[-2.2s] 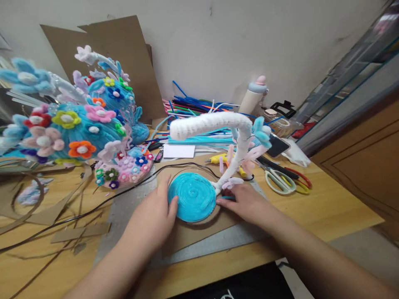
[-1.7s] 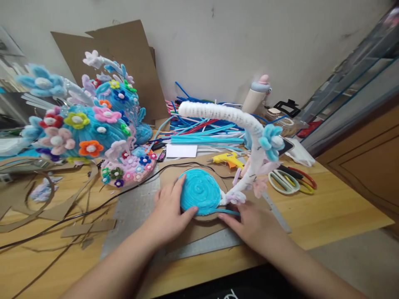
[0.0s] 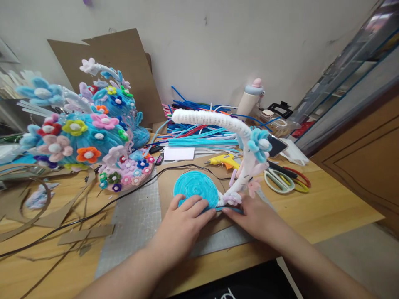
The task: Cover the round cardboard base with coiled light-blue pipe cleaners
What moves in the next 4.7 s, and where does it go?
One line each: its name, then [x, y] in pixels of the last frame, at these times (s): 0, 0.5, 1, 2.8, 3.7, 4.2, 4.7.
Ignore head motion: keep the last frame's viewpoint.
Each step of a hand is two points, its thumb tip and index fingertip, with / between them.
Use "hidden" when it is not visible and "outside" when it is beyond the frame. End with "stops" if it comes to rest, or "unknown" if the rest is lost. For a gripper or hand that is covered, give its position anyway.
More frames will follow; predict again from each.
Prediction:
long light-blue pipe cleaner: [229, 208] [229, 209] [232, 214] [186, 130] [243, 196] [258, 215] [287, 195]
left hand: [204, 219]/[217, 214] [203, 221]/[217, 216] [205, 221]/[217, 215] [210, 223]/[216, 218] [207, 224]/[218, 216] [176, 231]/[177, 192] [191, 211]/[199, 191]
right hand: [227, 208]/[227, 202] [229, 207]/[230, 211] [228, 212]/[226, 212] [157, 88]/[150, 94] unknown

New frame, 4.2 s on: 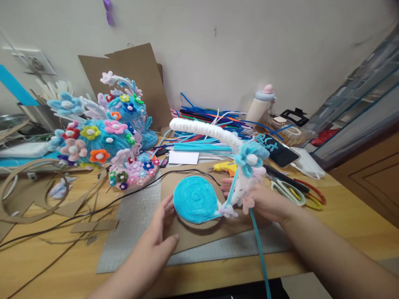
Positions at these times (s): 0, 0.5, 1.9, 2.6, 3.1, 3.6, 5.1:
long light-blue pipe cleaner: [256, 228] [285, 211] hidden [280, 227] [285, 230] hidden hidden
left hand: [172, 233]/[176, 196] [188, 216]/[198, 197] [197, 223]/[198, 222] stops
right hand: [238, 203]/[223, 187] [264, 210]/[248, 186] unknown

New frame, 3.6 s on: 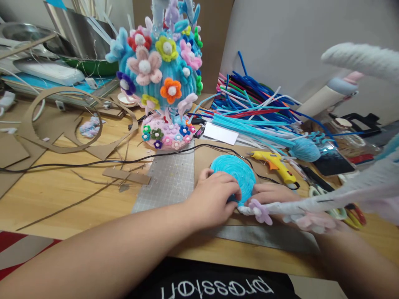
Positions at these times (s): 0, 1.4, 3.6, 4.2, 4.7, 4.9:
round blue-coiled base with white flowered arch: [234, 178] [234, 178] [250, 178] [256, 177] [261, 176] [262, 177]
long light-blue pipe cleaner: hidden hidden outside outside [362, 240] [362, 240]
yellow hot glue gun: [274, 164] [274, 164] [274, 164] [274, 164] [280, 154] [325, 147]
left hand: [235, 202]/[239, 202] [234, 202]/[239, 202] [235, 209]/[236, 160] unknown

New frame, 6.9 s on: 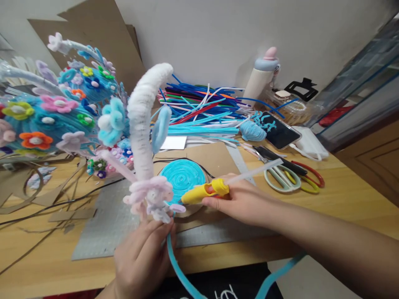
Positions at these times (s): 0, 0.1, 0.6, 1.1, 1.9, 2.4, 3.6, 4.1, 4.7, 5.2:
long light-blue pipe cleaner: [193, 291] [195, 291] [195, 291] [198, 292] [200, 295] [201, 294] [196, 283] stops
yellow hot glue gun: [206, 192] [206, 192] [201, 192] [205, 190] [210, 194] [217, 209] [224, 221] [229, 213] [231, 207] [233, 199]
right hand: [202, 201]/[201, 198] [202, 202]/[202, 200] [196, 201]/[199, 201] [200, 198]/[202, 199] [205, 201]/[210, 201] [210, 218]/[220, 213] [223, 210]/[227, 211] [225, 211]/[236, 210] [226, 211]/[231, 204] [229, 203]/[237, 201]

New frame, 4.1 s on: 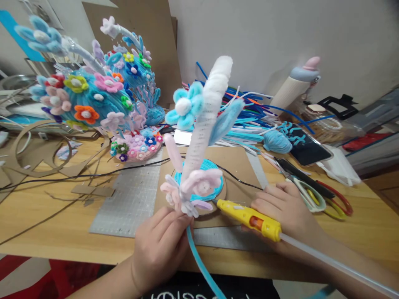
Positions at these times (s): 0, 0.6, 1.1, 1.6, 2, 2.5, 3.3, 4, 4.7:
long light-blue pipe cleaner: [212, 282] [213, 283] [213, 283] [215, 286] [215, 286] [217, 285] [250, 286] [265, 234] [253, 236]
yellow hot glue gun: [251, 219] [255, 213] [257, 205] [260, 197] [259, 191] [258, 158] [255, 162] stops
left hand: [187, 222]/[193, 218] [187, 223]/[193, 220] [187, 222]/[193, 219] [187, 222]/[193, 219] [187, 221]/[193, 220] [190, 224]/[195, 219] [169, 220]/[177, 214] [183, 208]/[184, 200] [185, 207]/[189, 197]
right hand: [245, 216]/[256, 218] [248, 216]/[252, 210] [251, 209]/[258, 209] [256, 202]/[264, 203] [256, 195]/[261, 196] [256, 156]/[257, 169] [238, 259]/[202, 240] [211, 193]/[205, 198] [204, 198]/[201, 200]

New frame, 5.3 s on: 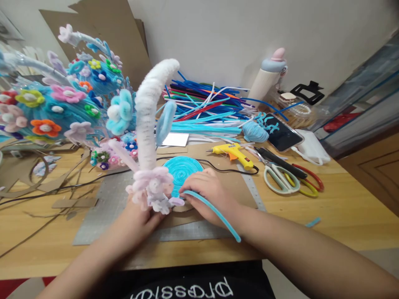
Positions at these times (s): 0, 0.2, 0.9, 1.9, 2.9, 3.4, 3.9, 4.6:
round blue-coiled base with white flowered arch: [183, 180] [182, 180] [181, 181] [180, 183] [180, 184] [180, 183] [182, 182] [181, 190]
long light-blue pipe cleaner: [227, 223] [226, 222] [234, 227] [237, 266] [235, 270] [235, 268] [237, 275] [186, 298]
right hand: [182, 195]/[182, 197] [182, 195]/[182, 196] [186, 199]/[187, 203] [186, 202]/[182, 205] [187, 205]/[181, 205] [188, 203]/[179, 204] [209, 184]/[189, 174] [222, 216]/[205, 181]

